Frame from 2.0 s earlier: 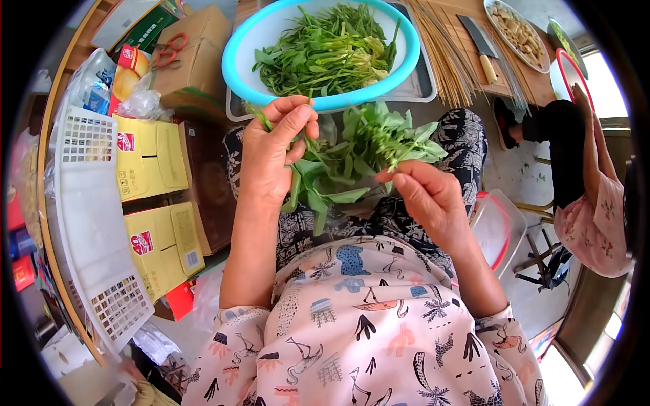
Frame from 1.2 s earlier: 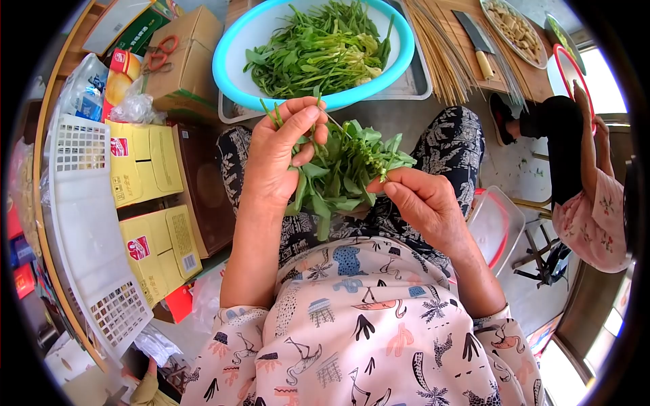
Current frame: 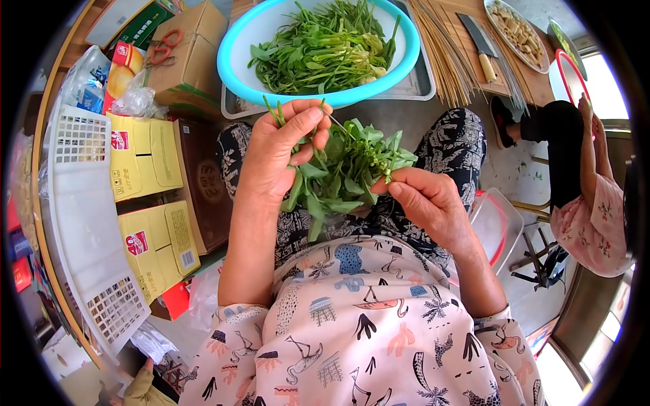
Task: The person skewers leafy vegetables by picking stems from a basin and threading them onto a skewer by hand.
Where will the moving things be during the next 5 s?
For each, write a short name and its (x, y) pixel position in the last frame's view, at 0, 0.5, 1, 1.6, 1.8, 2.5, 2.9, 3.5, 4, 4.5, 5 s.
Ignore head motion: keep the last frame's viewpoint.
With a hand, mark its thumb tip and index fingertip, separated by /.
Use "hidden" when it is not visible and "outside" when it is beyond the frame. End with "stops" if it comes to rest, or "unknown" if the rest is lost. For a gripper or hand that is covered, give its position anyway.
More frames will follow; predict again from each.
metal skewer with leafy greens: (368, 156) (368, 152) (376, 110) (374, 106) (380, 104) (366, 148) (357, 160) stops
small bunch of leafy green stems: (310, 177) (317, 187) (328, 202) (336, 185) (290, 163) (302, 175) (303, 180) (300, 182) (299, 184) (292, 182) (291, 181)
left hand: (317, 112)/(324, 111) (336, 127)/(343, 124) (360, 148)/(357, 143) (336, 137)/(352, 130) (248, 124)/(262, 107) (300, 119)/(306, 111) (299, 118)/(306, 112) (299, 119)/(305, 112) (298, 122)/(304, 114) (300, 126)/(301, 114) (302, 127)/(301, 116)
right hand: (394, 186)/(383, 196) (392, 177)/(376, 187) (376, 153)/(371, 143) (382, 140)/(378, 140) (388, 135)/(385, 137) (391, 182)/(376, 190) (382, 196)/(372, 203) (379, 194)/(369, 199) (380, 194)/(369, 200) (380, 196)/(372, 203) (381, 197)/(372, 204)

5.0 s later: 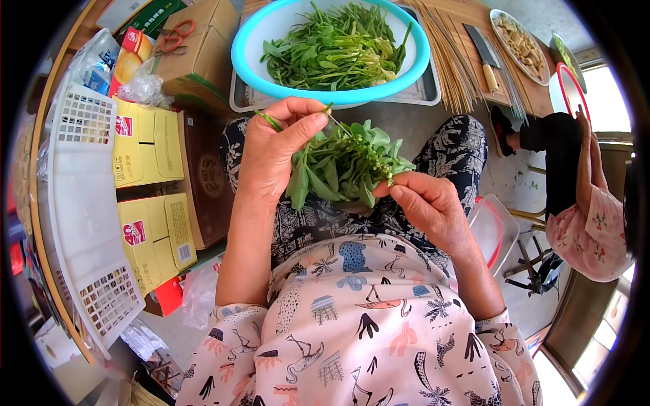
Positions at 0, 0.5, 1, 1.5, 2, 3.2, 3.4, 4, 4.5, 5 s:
metal skewer with leafy greens: (372, 157) (372, 158) (368, 153) (378, 113) (370, 135) (353, 158) stops
small bunch of leafy green stems: (307, 171) (308, 171) (319, 182) (281, 170) (297, 184) (296, 191) (295, 192) (289, 192) (285, 193) (291, 196)
left hand: (322, 119)/(321, 108) (324, 119)/(322, 109) (350, 140)/(350, 126) (362, 149)/(353, 120) (307, 116)/(311, 109) (299, 115)/(308, 106) (298, 116)/(307, 107) (297, 119)/(306, 111) (298, 121)/(310, 120) (320, 129)/(327, 124)
right hand: (394, 190)/(385, 198) (395, 191)/(384, 200) (391, 178)/(379, 187) (381, 146)/(382, 150) (395, 169)/(382, 177) (378, 190)/(370, 192) (377, 190)/(370, 194) (378, 191)/(371, 199) (380, 191)/(369, 199) (380, 183)/(366, 192)

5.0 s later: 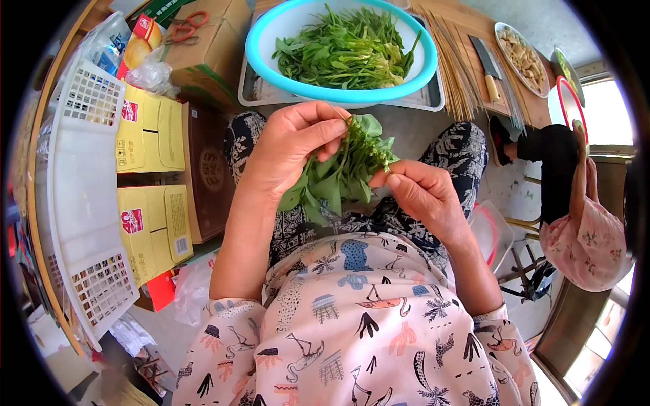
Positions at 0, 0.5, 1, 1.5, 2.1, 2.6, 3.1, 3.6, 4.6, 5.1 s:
metal skewer with leafy greens: (366, 152) (373, 142) (351, 164) (371, 163) (379, 143) (383, 138) (373, 146) (388, 145) (394, 142) (397, 136)
left hand: (339, 123)/(345, 119) (379, 117)/(391, 98) (354, 134)/(361, 120) (302, 117)/(310, 108) (289, 34)/(294, 29) (286, 37)/(289, 36) (315, 40)/(316, 40) (342, 25)/(339, 26) (355, 30)/(351, 30) (322, 14)/(314, 15)
right hand: (393, 177)/(378, 187) (428, 152)/(402, 171) (421, 167)/(393, 192) (417, 172)/(403, 188) (403, 160)/(393, 173) (401, 165)/(393, 172) (393, 166)/(386, 173) (402, 169)/(396, 173) (402, 168)/(396, 170) (403, 167)/(400, 169)

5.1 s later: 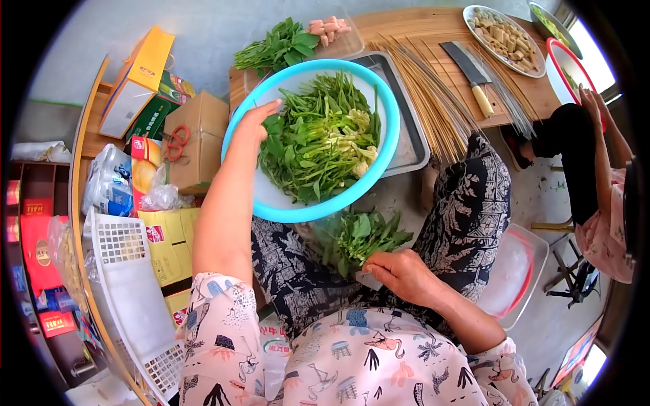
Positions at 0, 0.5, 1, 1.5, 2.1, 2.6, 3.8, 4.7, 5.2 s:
left hand: (280, 100)/(275, 102) (305, 102)/(295, 106) (296, 98)/(287, 84) (278, 113)/(282, 102) (302, 109)/(303, 91) (275, 112)/(269, 106) (315, 136)/(312, 127) (276, 122)/(276, 97) (323, 179)/(316, 165)

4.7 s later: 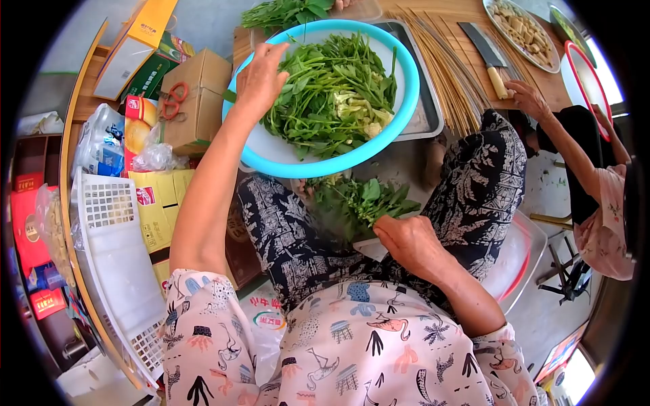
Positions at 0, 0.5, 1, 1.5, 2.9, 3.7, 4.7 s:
metal skewer with leafy greens: (368, 203) (368, 205) (366, 204) (369, 204) (369, 208) (371, 209) (265, 228)
small bunch of leafy green stems: hidden hidden hidden hidden (263, 121) (270, 113) (222, 227)
left hand: (286, 74)/(288, 48) (332, 137)/(326, 122) (269, 88)/(278, 80) (326, 99)/(325, 89) (264, 80)/(267, 76) (277, 78)/(273, 75) (205, 191)/(213, 180)
right hand: (383, 233)/(389, 233) (381, 233)/(386, 231) (381, 235)/(390, 235) (381, 234)/(390, 235) (383, 234)/(393, 237) (385, 232)/(395, 236) (304, 268)/(303, 262)

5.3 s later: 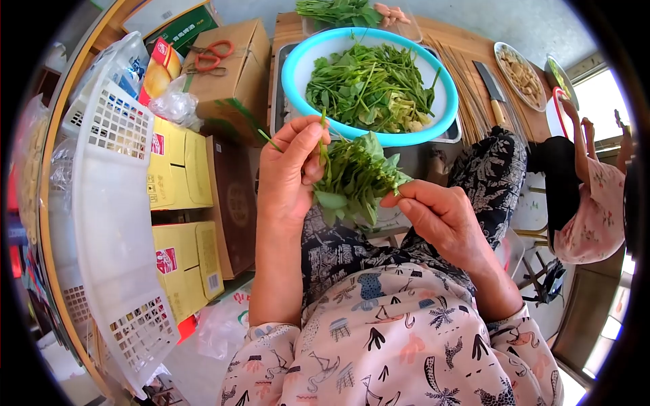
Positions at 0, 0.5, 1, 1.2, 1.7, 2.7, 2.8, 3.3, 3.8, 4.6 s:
metal skewer with leafy greens: (366, 173) (401, 169) (410, 173) (412, 173) (425, 175) (420, 174) (419, 174) (419, 177) (426, 175) (426, 175)
small bunch of leafy green stems: (324, 173) (360, 167) (369, 171) (370, 173) (384, 177) (371, 175) (371, 176) (378, 172) (384, 183) (384, 184)
left hand: (315, 127)/(321, 122) (353, 121)/(357, 118) (364, 125)/(368, 123) (367, 127)/(372, 126) (385, 130)/(387, 130) (348, 114)/(367, 127) (349, 114)/(365, 128) (380, 126)/(381, 121) (385, 128)/(387, 124) (388, 130)/(389, 129)
right hand: (406, 202)/(394, 204) (433, 202)/(424, 203) (441, 206)/(431, 207) (444, 206)/(434, 209) (456, 208)/(445, 211) (452, 196)/(437, 202) (451, 198)/(436, 204) (449, 201)/(434, 209) stops

